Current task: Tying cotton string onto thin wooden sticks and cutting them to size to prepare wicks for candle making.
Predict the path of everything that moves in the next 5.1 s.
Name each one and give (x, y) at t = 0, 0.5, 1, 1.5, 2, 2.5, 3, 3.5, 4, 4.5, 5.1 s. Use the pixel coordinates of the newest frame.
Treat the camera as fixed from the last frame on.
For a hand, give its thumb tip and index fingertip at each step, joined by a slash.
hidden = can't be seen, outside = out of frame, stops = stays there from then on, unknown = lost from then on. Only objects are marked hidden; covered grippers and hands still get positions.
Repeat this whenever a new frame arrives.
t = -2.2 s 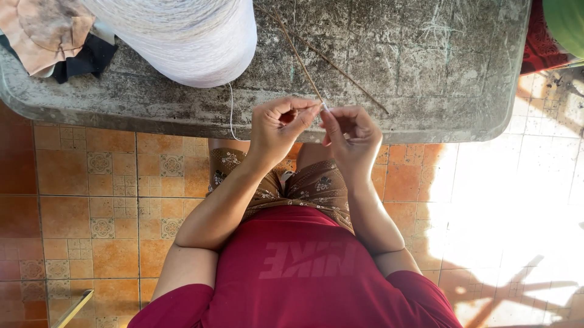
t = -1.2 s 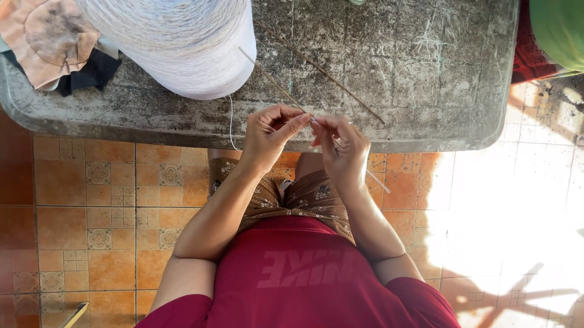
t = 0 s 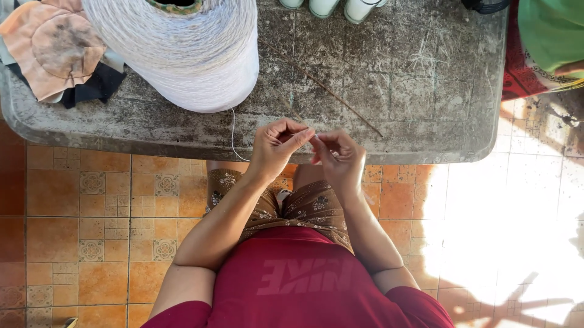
thin wooden stick wrapped with string: (320, 142) (316, 129) (317, 128) (315, 131) (319, 137) (319, 140) (325, 138) (326, 146) (323, 149) (319, 154) (318, 147)
white cotton string: (233, 144) (234, 138) (234, 136) (242, 131) (243, 131) (252, 121) (254, 123) (255, 124) (242, 128) (234, 130) (229, 128)
left hand: (313, 131)/(311, 133) (305, 117)/(305, 116) (312, 119)/(310, 116) (312, 126)/(313, 123) (311, 129)/(313, 126) (319, 132)/(322, 133) (324, 129)/(331, 121) (324, 137)/(324, 125) (315, 140)/(315, 117) (313, 142)/(310, 126) (311, 142)/(304, 144)
right hand: (315, 138)/(314, 142) (307, 129)/(312, 127) (315, 126)/(311, 130) (323, 131)/(315, 142) (320, 138)/(315, 144) (322, 140)/(312, 154) (330, 142)/(318, 156) (331, 149)/(321, 163) (332, 156)/(321, 173) (329, 159)/(322, 178) (309, 143)/(307, 131)

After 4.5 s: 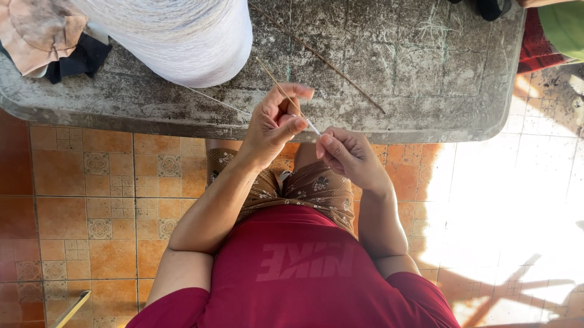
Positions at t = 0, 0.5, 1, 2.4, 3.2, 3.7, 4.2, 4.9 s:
thin wooden stick wrapped with string: (317, 131) (315, 124) (386, 132) (347, 118) (340, 107) (340, 122) (341, 131) (341, 128)
white cotton string: (226, 105) (222, 103) (333, 25) (264, 84) (258, 84) (258, 85) (258, 84) (247, 97)
left hand: (310, 118)/(307, 101) (309, 119)/(301, 121) outside (348, 113)/(348, 105) (336, 98)/(343, 96) (333, 110)/(329, 110) stops
right hand: (327, 137)/(319, 157) (306, 120)/(304, 107) (422, 89)/(415, 72) (353, 115)/(340, 133) (350, 116)/(334, 127) (329, 116)/(336, 122) (326, 122)/(332, 118) (334, 116)/(332, 124)

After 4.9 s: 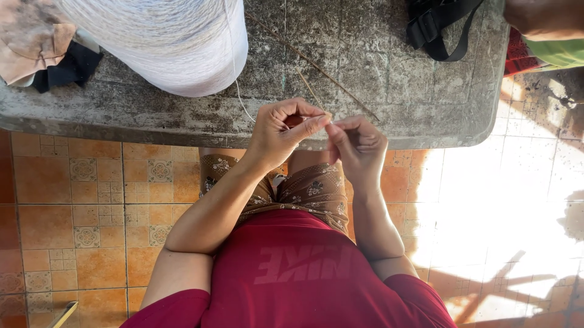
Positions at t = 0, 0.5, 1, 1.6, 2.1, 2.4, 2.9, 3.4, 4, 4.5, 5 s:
thin wooden stick wrapped with string: (338, 137) (336, 137) (331, 139) (334, 142) (328, 143) (335, 138) (333, 140) (334, 139) stops
white cotton string: (244, 107) (240, 106) (240, 110) (248, 98) (255, 85) (246, 95) (246, 93) (242, 97) (250, 90) (247, 91) (243, 92)
left hand: (326, 121)/(325, 118) (323, 116)/(322, 115) (322, 123)/(320, 123) (321, 127)/(315, 127) (322, 123)/(318, 122) (316, 119)/(315, 118) (318, 121)/(316, 119) (317, 121)/(315, 121) (317, 117)/(316, 117) (318, 115)/(317, 113) (315, 114)/(313, 113)
right hand: (330, 125)/(329, 132) (325, 124)/(327, 129) (321, 134)/(323, 130) (318, 132)/(319, 136) (326, 129)/(312, 137) (319, 128)/(324, 130) (325, 128)/(318, 132) (330, 126)/(319, 135) (327, 121)/(321, 130) (327, 122)/(317, 132) (317, 120)/(323, 122)

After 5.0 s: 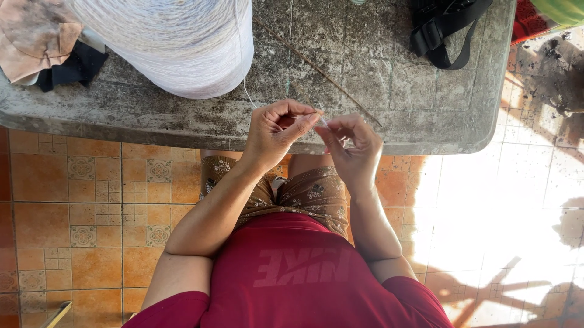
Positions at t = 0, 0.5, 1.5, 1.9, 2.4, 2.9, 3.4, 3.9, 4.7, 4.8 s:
thin wooden stick wrapped with string: (339, 141) (330, 145) (335, 150) (336, 157) stops
white cotton string: (248, 96) (240, 107) (247, 105) (245, 108) (243, 108) (245, 108) (249, 102) (253, 97) stops
right hand: (321, 125)/(326, 127) (329, 131)/(315, 143) (325, 129)/(318, 134) (324, 133)/(314, 145) (334, 133)/(323, 145) (328, 133)/(320, 139) (326, 133)/(316, 142) (323, 130)/(325, 135) (325, 130)/(315, 134) (323, 133)/(311, 140)

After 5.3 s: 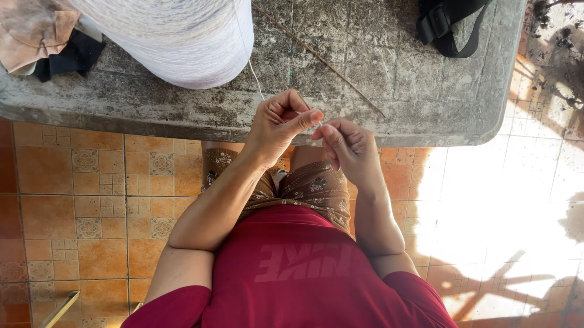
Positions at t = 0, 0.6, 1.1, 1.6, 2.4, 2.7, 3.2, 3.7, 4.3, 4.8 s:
white cotton string: (257, 82) (260, 80) (265, 73) (268, 68) (269, 59) (270, 58) (274, 56) (273, 57) (233, 100) (227, 102)
left hand: (323, 116)/(315, 118) (323, 119)/(313, 117) (327, 121)/(318, 120) (326, 121)/(325, 117) (323, 111)/(329, 108) (322, 112)/(323, 105) (319, 110)/(323, 104) (331, 119)/(329, 116) (321, 120)/(309, 116) (321, 122)/(313, 118)
right hand: (327, 127)/(314, 138) (325, 130)/(316, 144) (327, 133)/(319, 149) (327, 133)/(318, 147) (337, 118)/(322, 135) (315, 122)/(322, 115) (331, 117)/(318, 130) (320, 124)/(312, 131) (317, 126)/(313, 131) (316, 126)/(317, 126)

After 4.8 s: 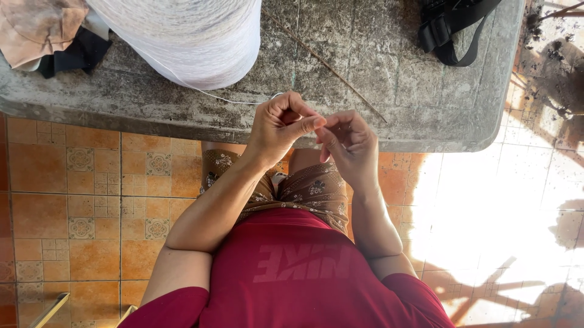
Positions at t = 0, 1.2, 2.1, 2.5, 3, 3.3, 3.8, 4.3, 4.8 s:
thin wooden stick wrapped with string: (348, 159) (352, 144) (353, 150) (359, 142) (356, 138) (351, 138) (353, 142) (351, 140) (351, 134)
white cotton string: (234, 102) (235, 100) (231, 102) (200, 117) (199, 117) (196, 117) (187, 119) (190, 118) (210, 111)
left hand: (326, 124)/(318, 120) (321, 109)/(322, 106) (320, 118)/(320, 119) (313, 138)/(312, 143) (317, 114)/(320, 117) (309, 112)/(315, 112) (315, 107)/(318, 101) (315, 111)/(312, 116) (321, 120)/(324, 127)
right hand: (320, 128)/(321, 128) (333, 114)/(328, 122) (325, 121)/(325, 126) (317, 131)/(323, 140) (322, 122)/(322, 120) (318, 113)/(324, 112) (321, 100)/(324, 102) (330, 110)/(331, 113) (333, 101)/(329, 99)

